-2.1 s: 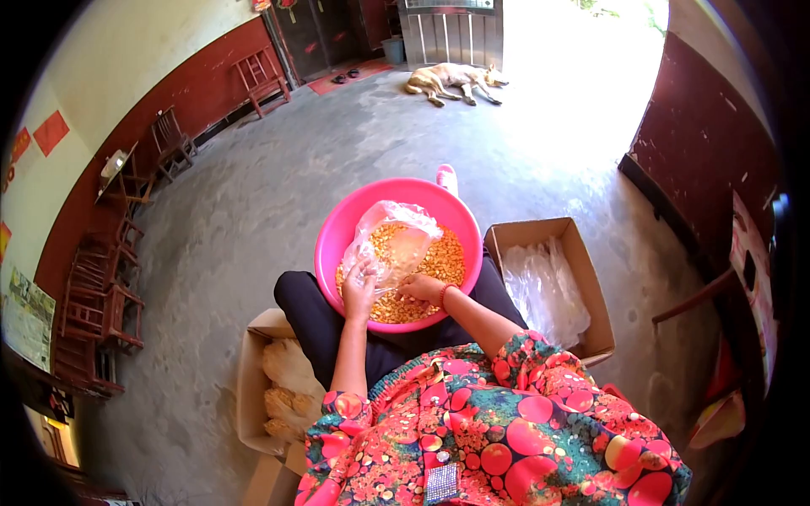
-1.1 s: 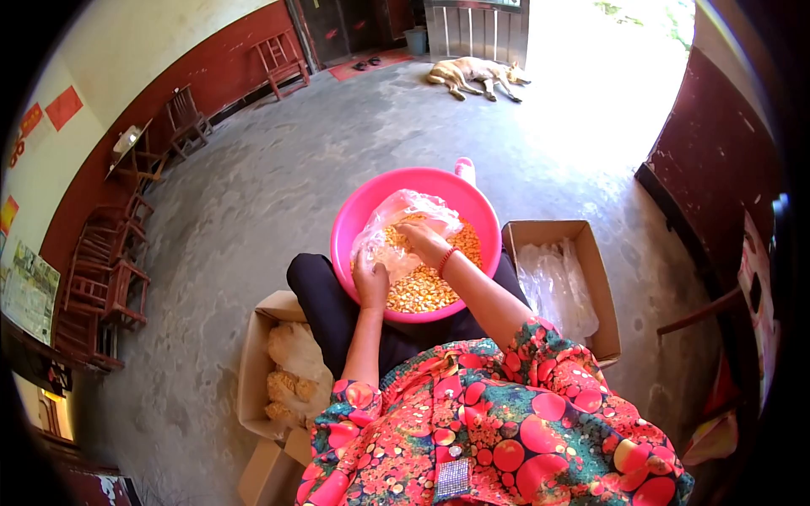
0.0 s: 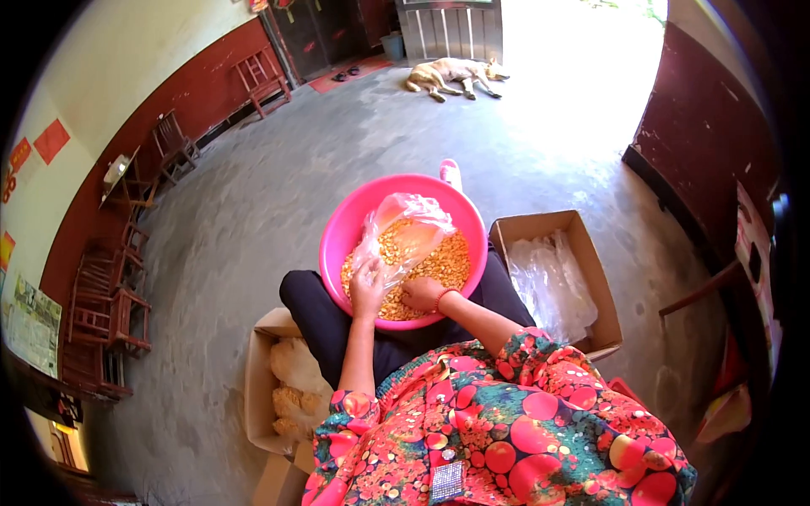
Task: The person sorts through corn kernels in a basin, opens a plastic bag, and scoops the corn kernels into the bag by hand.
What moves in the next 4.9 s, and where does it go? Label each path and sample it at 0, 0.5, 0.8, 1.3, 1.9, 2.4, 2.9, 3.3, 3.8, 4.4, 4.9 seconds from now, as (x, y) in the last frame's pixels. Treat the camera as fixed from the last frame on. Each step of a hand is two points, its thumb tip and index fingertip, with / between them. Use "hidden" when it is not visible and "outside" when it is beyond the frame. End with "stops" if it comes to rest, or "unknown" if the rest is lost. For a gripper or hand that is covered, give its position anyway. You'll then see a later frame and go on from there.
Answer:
right hand: (402, 298)/(409, 294) (401, 285)/(406, 292) (400, 279)/(405, 288) (404, 298)/(413, 305) (393, 260)/(388, 266) (409, 232)/(406, 226) (407, 294)/(409, 286) (403, 301)/(408, 299) (400, 284)/(404, 283) (402, 288)/(405, 294) (402, 294)/(405, 300)

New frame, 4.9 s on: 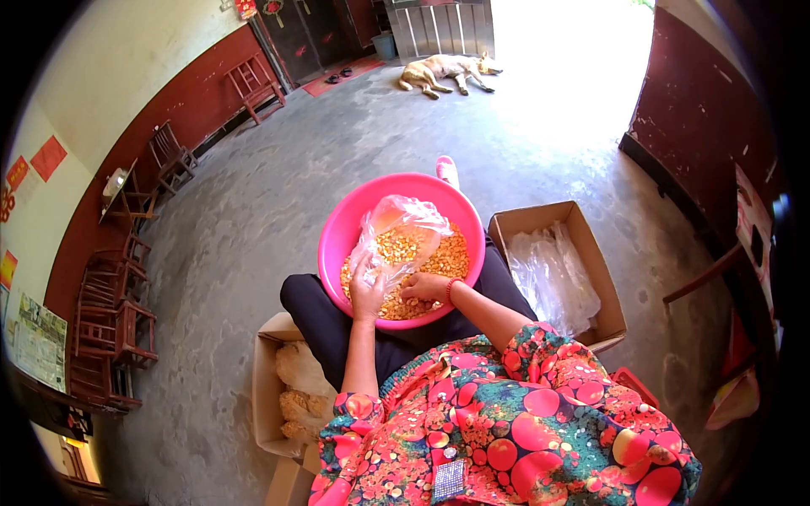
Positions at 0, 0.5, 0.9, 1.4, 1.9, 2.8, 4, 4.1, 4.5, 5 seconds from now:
left hand: (382, 273)/(372, 254) (381, 274)/(372, 256) (382, 274)/(372, 256) (389, 278)/(386, 267) (389, 279)/(389, 269) stops
right hand: (401, 294)/(405, 299) (403, 284)/(398, 275) (408, 269)/(405, 273) (409, 306)/(409, 299) (406, 292)/(407, 297) (409, 306)/(415, 304) (406, 277)/(414, 287) (407, 277)/(413, 287) (407, 288)/(409, 297) (406, 288)/(408, 294)

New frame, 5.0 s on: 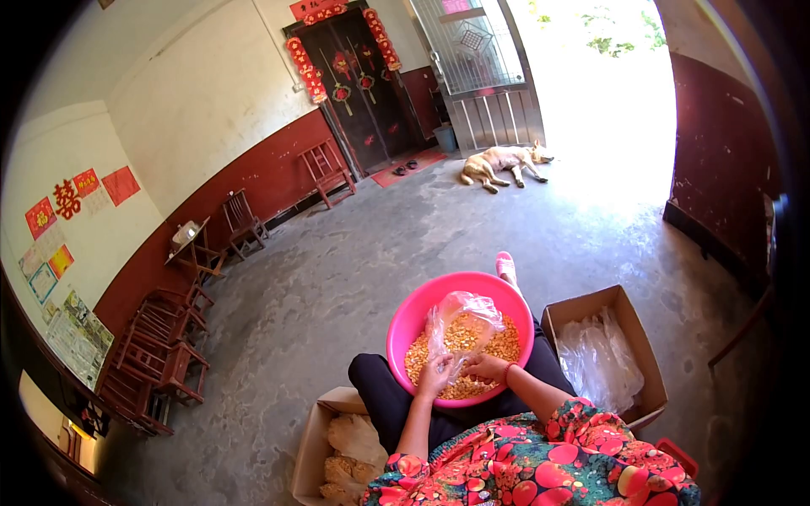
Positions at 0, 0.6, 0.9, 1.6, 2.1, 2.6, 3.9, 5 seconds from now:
right hand: (463, 373)/(464, 378) (463, 375)/(464, 379) (464, 371)/(466, 379) (465, 374)/(464, 380) (453, 360)/(446, 358) (462, 357)/(460, 360) (464, 365)/(463, 371) (462, 371)/(462, 377)

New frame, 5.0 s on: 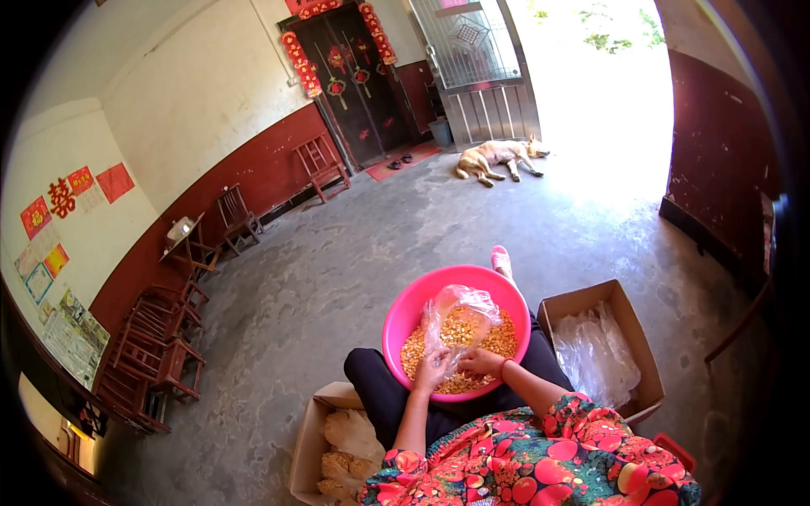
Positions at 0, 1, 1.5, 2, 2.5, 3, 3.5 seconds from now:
right hand: (459, 366)/(459, 372) (453, 330)/(448, 323) (464, 366)/(465, 362) (460, 378)/(464, 375) (458, 366)/(463, 373) stops

